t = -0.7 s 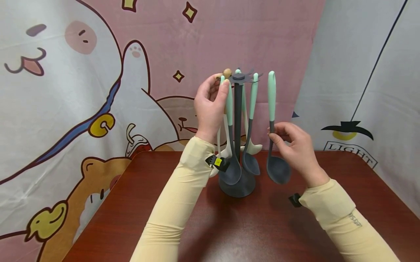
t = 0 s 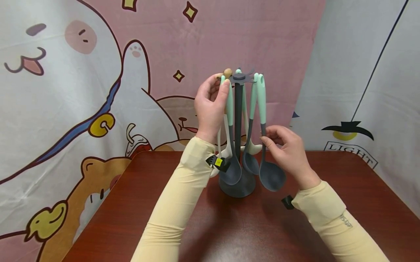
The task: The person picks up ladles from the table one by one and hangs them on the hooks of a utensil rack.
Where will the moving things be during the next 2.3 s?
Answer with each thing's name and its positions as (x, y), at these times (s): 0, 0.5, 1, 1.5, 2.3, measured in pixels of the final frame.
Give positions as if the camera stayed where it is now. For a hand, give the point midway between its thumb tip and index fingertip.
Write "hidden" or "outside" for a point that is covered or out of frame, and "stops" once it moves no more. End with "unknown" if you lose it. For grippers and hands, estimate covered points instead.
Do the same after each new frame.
gray ladle with mint green handle: (264, 134) (261, 135) (258, 137) (254, 137) (253, 137)
right hand: (265, 138) (262, 139) (260, 140) (258, 140) (270, 147)

